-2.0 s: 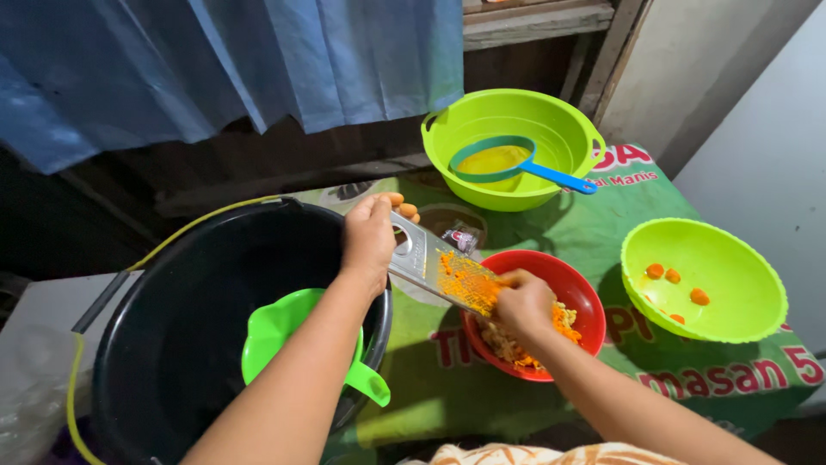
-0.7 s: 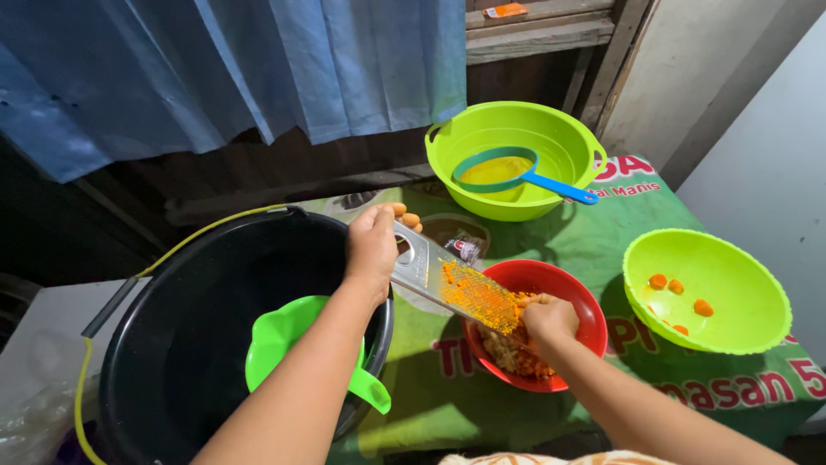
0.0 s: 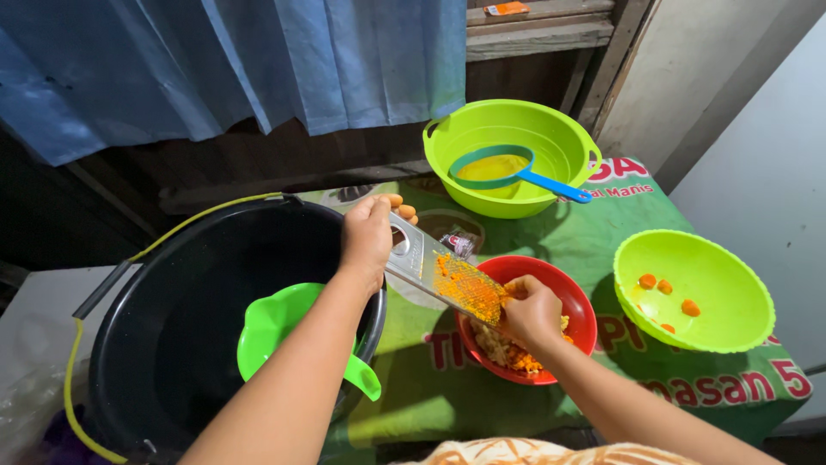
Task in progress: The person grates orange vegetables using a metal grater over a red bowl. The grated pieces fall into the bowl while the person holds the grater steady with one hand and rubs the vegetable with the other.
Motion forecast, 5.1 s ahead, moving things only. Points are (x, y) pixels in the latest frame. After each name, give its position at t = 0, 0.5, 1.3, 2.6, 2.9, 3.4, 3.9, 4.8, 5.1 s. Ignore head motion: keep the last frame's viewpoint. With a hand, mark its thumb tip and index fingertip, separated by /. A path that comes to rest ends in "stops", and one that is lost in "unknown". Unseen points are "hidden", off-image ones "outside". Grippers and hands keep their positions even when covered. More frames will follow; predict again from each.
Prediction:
flat metal grater: (447, 275) (447, 274) (462, 276) (451, 275) (436, 280) stops
small orange turmeric piece: (503, 294) (501, 292) (612, 265) (496, 281) (470, 293) (473, 301) (481, 304) (462, 290) (483, 296)
left hand: (384, 198)/(400, 199) (384, 199)/(400, 199) (386, 203)/(401, 202) (377, 206)/(394, 208) (370, 212)/(386, 213) (372, 205)/(388, 207) stops
right hand: (513, 300)/(505, 290) (507, 305)/(501, 295) (611, 275)/(602, 265) (501, 280)/(494, 275) (478, 298)/(472, 292) (483, 305)/(479, 298) (488, 307)/(484, 302) (470, 295)/(468, 287) (486, 299)/(481, 291)

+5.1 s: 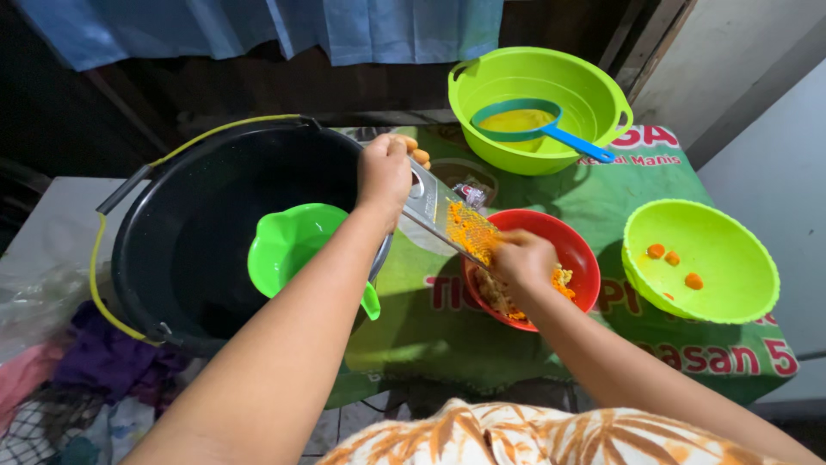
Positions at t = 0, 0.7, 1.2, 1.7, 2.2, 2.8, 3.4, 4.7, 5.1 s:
flat metal grater: (452, 220) (457, 219) (444, 206) (444, 203) (452, 212) (456, 222) (461, 253) (462, 232) (456, 226)
small orange turmeric piece: (496, 244) (502, 247) (471, 222) (475, 222) (489, 238) (524, 254) (491, 238) (508, 259) (491, 245)
left hand: (401, 139)/(415, 144) (403, 129)/(411, 135) (377, 131)/(407, 142) (382, 134)/(409, 141) (388, 139)/(413, 144) (382, 142)/(408, 149) (389, 164)/(407, 169) (390, 147)/(405, 150) (391, 147)/(408, 150)
right hand: (499, 247)/(495, 240) (508, 249)/(507, 244) (482, 235)/(472, 227) (489, 230)/(479, 225) (502, 244)/(494, 237) (524, 255)/(516, 253) (500, 247)/(493, 235) (511, 263)/(505, 256) (497, 253)/(492, 245)

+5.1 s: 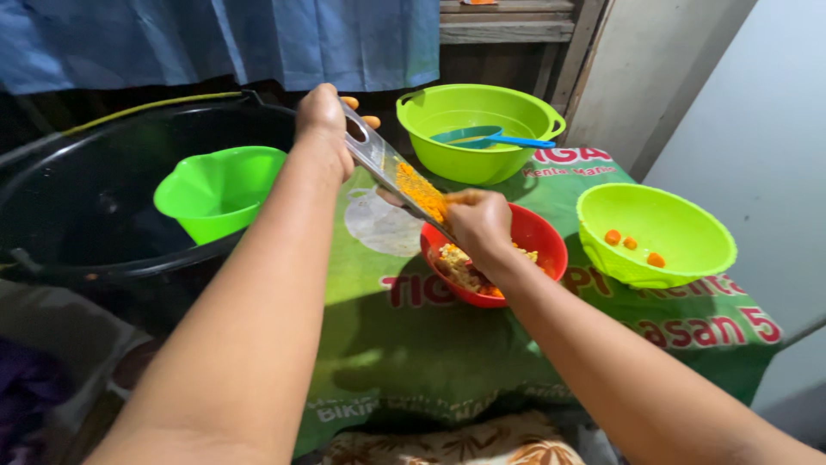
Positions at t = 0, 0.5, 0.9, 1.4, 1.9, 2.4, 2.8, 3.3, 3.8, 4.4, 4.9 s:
small orange turmeric piece: (447, 205) (486, 228) (426, 167) (453, 207) (435, 194) (441, 201) (461, 214) (454, 202) (491, 242) (481, 229) (482, 229)
right hand: (454, 212)/(448, 207) (486, 229)/(492, 222) (435, 174)/(430, 162) (463, 216)/(455, 209) (452, 204)/(437, 190) (455, 208)/(443, 197) (471, 222)/(459, 210) (463, 210)/(451, 200) (493, 242)/(490, 235) (475, 227)/(469, 225) (484, 231)/(477, 225)

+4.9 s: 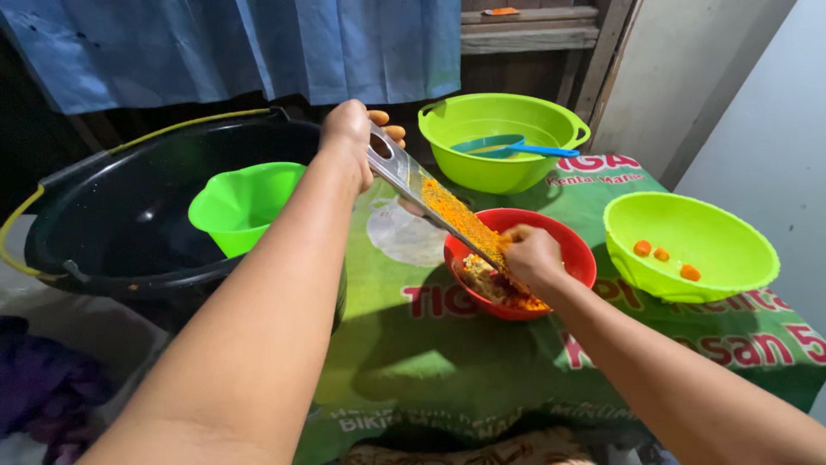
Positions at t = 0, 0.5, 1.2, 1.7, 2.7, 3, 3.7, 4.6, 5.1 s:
small orange turmeric piece: (505, 243) (489, 234) (456, 207) (468, 215) (502, 240) (491, 232) (479, 221) (491, 233) (444, 202)
right hand: (506, 244)/(499, 239) (499, 243)/(486, 234) (469, 218)/(459, 205) (484, 225)/(473, 222) (508, 247)/(500, 239) (497, 238)/(490, 233) (491, 232)/(479, 220) (500, 237)/(490, 228) (459, 213)/(446, 198)

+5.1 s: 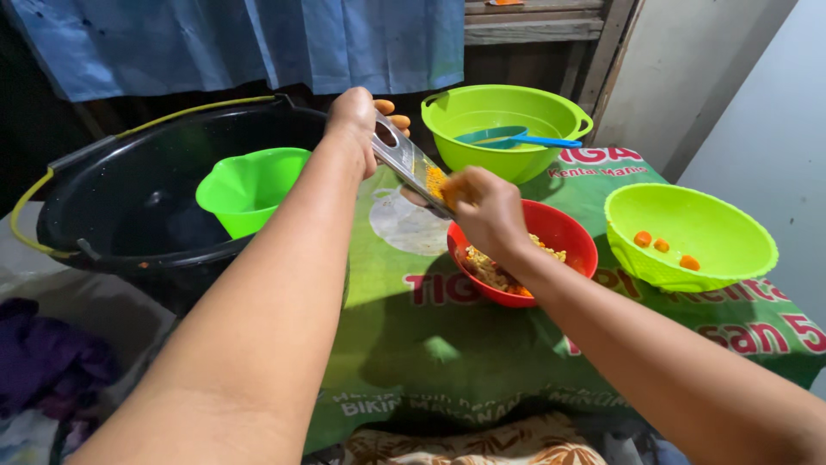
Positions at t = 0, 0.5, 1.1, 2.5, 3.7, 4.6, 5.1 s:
flat metal grater: (432, 183) (440, 193) (444, 198) (443, 193) (439, 196) (443, 192) (444, 192)
small orange turmeric piece: (448, 191) (496, 229) hidden hidden hidden hidden hidden
chunky orange turmeric piece: (643, 239) (643, 239) (642, 242) (506, 222) (429, 165) (469, 187) (477, 193)
right hand: (462, 201)/(450, 187) (514, 239)/(497, 226) (637, 235)/(645, 224) (500, 223)/(501, 217) (456, 178)/(437, 165) (479, 193)/(469, 186) (483, 198)/(476, 193)

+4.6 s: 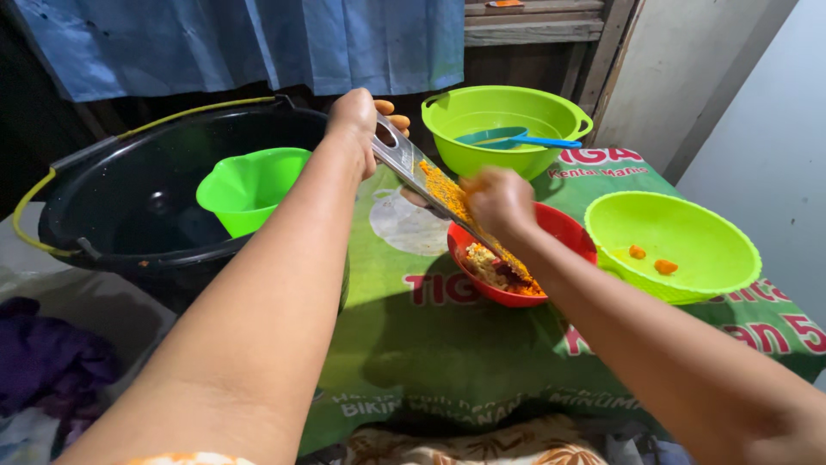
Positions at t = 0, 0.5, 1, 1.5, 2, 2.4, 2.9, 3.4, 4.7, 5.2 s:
chunky orange turmeric piece: (466, 189) (474, 194) (477, 200) (472, 192) (475, 204) (494, 220) (490, 213) (502, 225) (458, 193) (460, 199)
right hand: (477, 194)/(468, 187) (481, 199)/(474, 194) (484, 206)/(479, 202) (484, 200)/(471, 189) (485, 209)/(476, 205) (497, 223)/(493, 222) (496, 217)/(488, 217) (508, 222)/(495, 213) (480, 208)/(466, 195) (478, 209)/(468, 197)

